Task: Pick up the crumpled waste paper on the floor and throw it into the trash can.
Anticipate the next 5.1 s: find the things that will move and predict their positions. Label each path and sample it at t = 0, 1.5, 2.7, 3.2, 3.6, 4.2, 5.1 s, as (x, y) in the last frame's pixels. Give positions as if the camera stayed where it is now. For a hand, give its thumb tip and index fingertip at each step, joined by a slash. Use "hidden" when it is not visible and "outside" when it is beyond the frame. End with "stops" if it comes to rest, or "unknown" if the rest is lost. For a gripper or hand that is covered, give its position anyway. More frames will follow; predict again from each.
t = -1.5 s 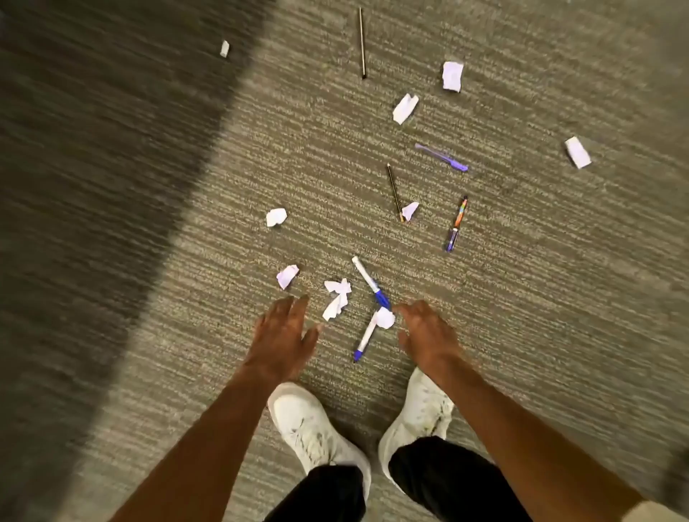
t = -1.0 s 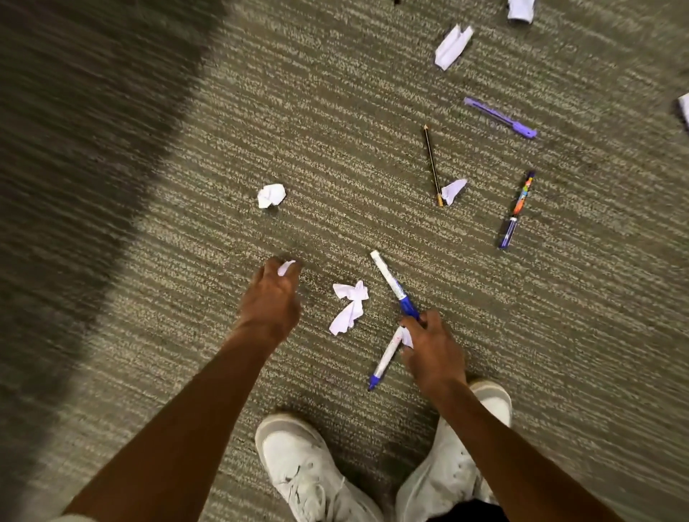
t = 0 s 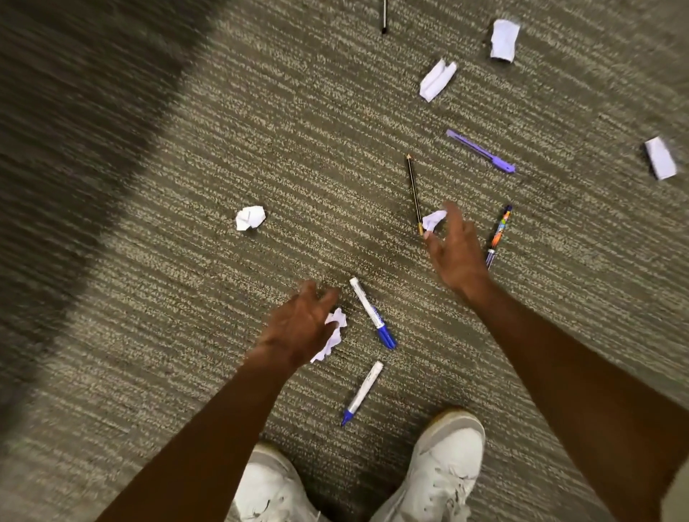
twisted white paper scrap: (337, 319) (260, 254) (256, 326) hidden hidden hidden hidden
twisted white paper scrap: (328, 344) (327, 357) (389, 454) hidden hidden hidden hidden
left hand: (336, 315)/(337, 283) (244, 254)/(240, 232) (226, 337)/(228, 301) unknown
right hand: (430, 234)/(443, 202) (340, 355)/(328, 337) (395, 467)/(384, 443) unknown

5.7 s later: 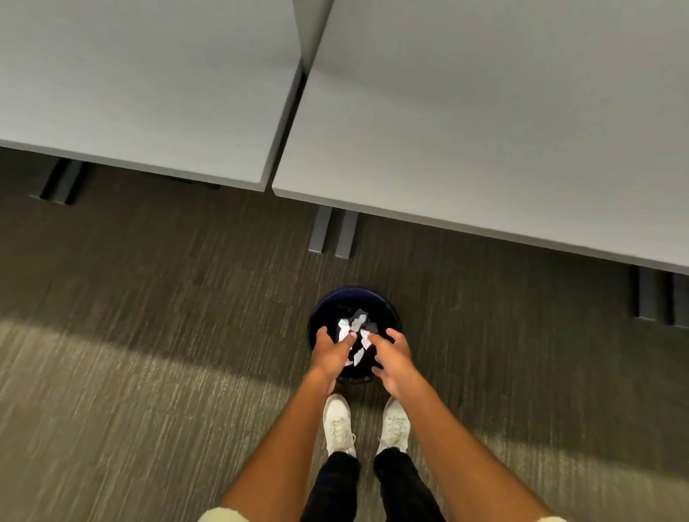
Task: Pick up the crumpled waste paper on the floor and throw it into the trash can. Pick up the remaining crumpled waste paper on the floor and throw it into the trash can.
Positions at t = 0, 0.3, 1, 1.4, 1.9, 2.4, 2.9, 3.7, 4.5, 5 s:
left hand: (354, 333)/(326, 327) (350, 335)/(332, 329) (495, 470)/(487, 462) outside outside outside outside outside outside outside
right hand: (369, 335)/(383, 330) (394, 345)/(401, 343) (529, 478)/(522, 474) outside outside outside outside outside outside outside

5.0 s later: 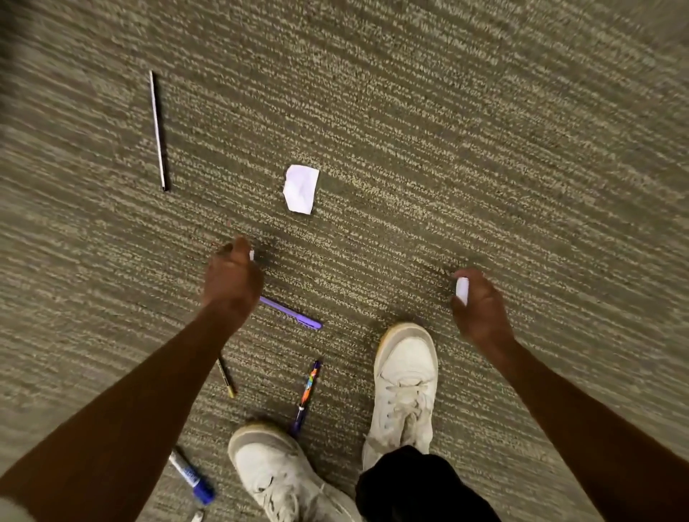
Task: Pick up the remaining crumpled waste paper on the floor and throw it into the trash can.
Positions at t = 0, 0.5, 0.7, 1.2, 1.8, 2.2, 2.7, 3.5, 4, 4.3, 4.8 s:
creased white paper strip: (252, 254) (189, 289) (181, 286) (193, 291) (208, 293) (135, 354) hidden hidden hidden hidden hidden
square white paper scrap: (300, 188) (300, 188) (300, 188) (312, 190) (336, 193) (345, 229) hidden hidden hidden hidden hidden
folded rectangular white paper: (462, 290) (381, 219) (333, 200) (320, 219) (288, 253) hidden hidden hidden hidden hidden hidden
left hand: (250, 260)/(247, 248) (190, 297)/(181, 284) (181, 294)/(172, 267) (191, 296)/(191, 278) (206, 297)/(205, 275) (147, 368)/(114, 320) unknown
right hand: (459, 297)/(455, 276) (369, 224)/(365, 200) (316, 218)/(317, 185) (308, 197)/(300, 184) (339, 206)/(339, 184) (342, 225)/(345, 216) unknown

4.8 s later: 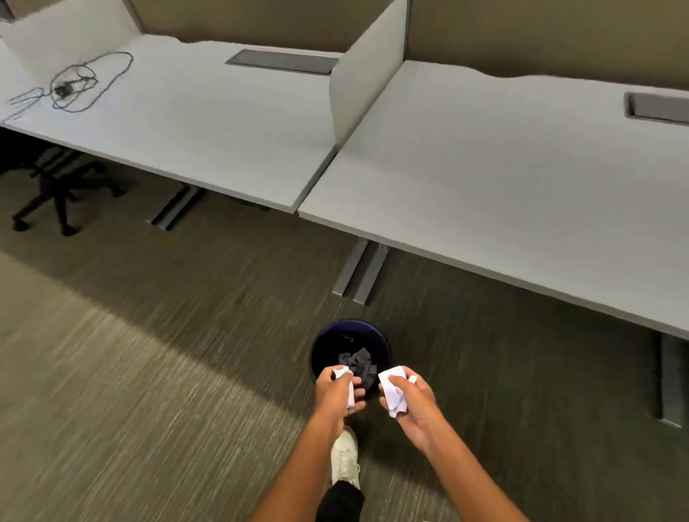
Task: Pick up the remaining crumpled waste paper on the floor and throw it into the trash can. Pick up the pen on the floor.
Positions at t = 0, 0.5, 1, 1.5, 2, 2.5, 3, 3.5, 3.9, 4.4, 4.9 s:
creased white paper strip: (346, 381) (342, 337) hidden hidden hidden hidden hidden hidden hidden hidden hidden
square white paper scrap: (392, 385) (356, 335) hidden hidden hidden hidden hidden hidden hidden hidden hidden
folded rectangular white paper: (398, 408) (364, 332) hidden hidden hidden hidden hidden hidden hidden hidden hidden
left hand: (349, 373)/(351, 369) (340, 325)/(336, 328) (351, 338)/(346, 340) (499, 463)/(492, 462) outside outside outside outside outside outside outside
right hand: (388, 382)/(394, 369) (354, 331)/(367, 333) (388, 363)/(402, 370) outside outside outside outside outside outside outside outside

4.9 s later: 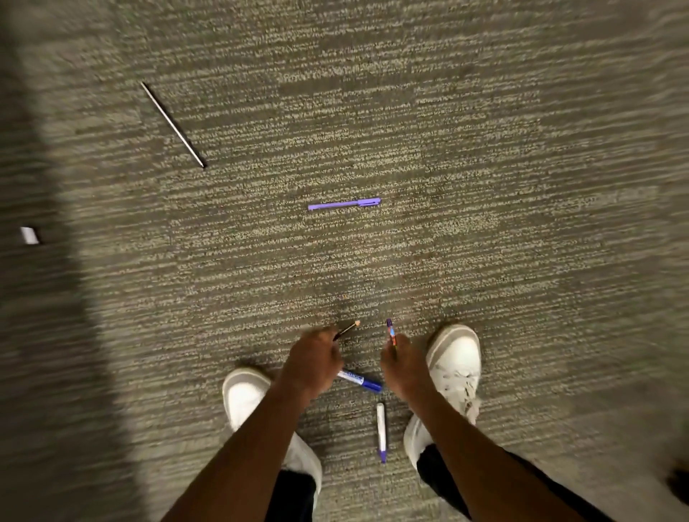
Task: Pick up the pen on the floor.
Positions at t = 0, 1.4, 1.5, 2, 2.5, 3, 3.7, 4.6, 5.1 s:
black and gold pencil: (341, 333) (164, 258) (124, 226) (169, 165) (187, 141) (147, 153) (16, 229) outside hidden
multicolored pen: (393, 340) (355, 262) (342, 238) (371, 209) (369, 211) (350, 170) (286, 152) (249, 52) hidden
white marker with blue cap: (355, 378) (170, 246) (139, 226) (181, 171) (190, 146) (158, 158) (24, 234) outside hidden
white pen with blue tip: (381, 432) (347, 299) (338, 275) (372, 234) (356, 234) (344, 198) (285, 169) (237, 99) hidden
purple pen: (344, 203) (344, 203) (344, 203) (344, 203) (341, 209) (330, 175) (266, 160) (192, 40) hidden
silver and black pencil: (173, 125) (173, 125) (173, 125) (173, 125) (173, 125) (151, 133) outside outside hidden
left hand: (334, 340)/(335, 340) (140, 271)/(149, 263) (103, 240)/(118, 239) (177, 167)/(178, 188) (198, 134)/(181, 161) (163, 156)/(151, 168) (35, 224)/(34, 242) outside unknown
right hand: (388, 345)/(390, 347) (324, 250)/(328, 265) (321, 235)/(316, 241) (350, 202)/(348, 217) (342, 206)/(339, 212) (321, 171)/(314, 178) (251, 156)/(253, 164) (122, 27)/(143, 49) unknown

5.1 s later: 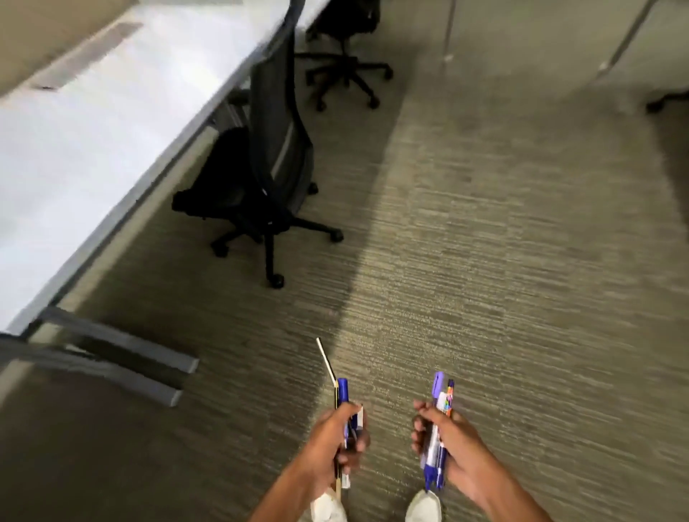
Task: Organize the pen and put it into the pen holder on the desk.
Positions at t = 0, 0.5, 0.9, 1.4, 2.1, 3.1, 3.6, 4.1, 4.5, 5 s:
black and gold pencil: (337, 433) outside hidden hidden hidden outside stops
multicolored pen: (446, 428) outside hidden hidden outside outside outside stops
white marker with blue cap: (344, 425) outside outside outside outside outside stops
white pen with blue tip: (436, 441) outside outside outside outside outside outside outside outside outside
purple pen: (432, 414) (144, 489) outside outside outside outside outside stops
silver and black pencil: (329, 369) outside outside outside outside outside stops
small white eraser: (360, 417) outside outside hidden hidden outside outside outside outside outside
left hand: (361, 409)/(361, 422) outside outside outside outside outside outside outside outside outside
right hand: (419, 413)/(411, 408) outside outside outside outside outside outside outside outside outside

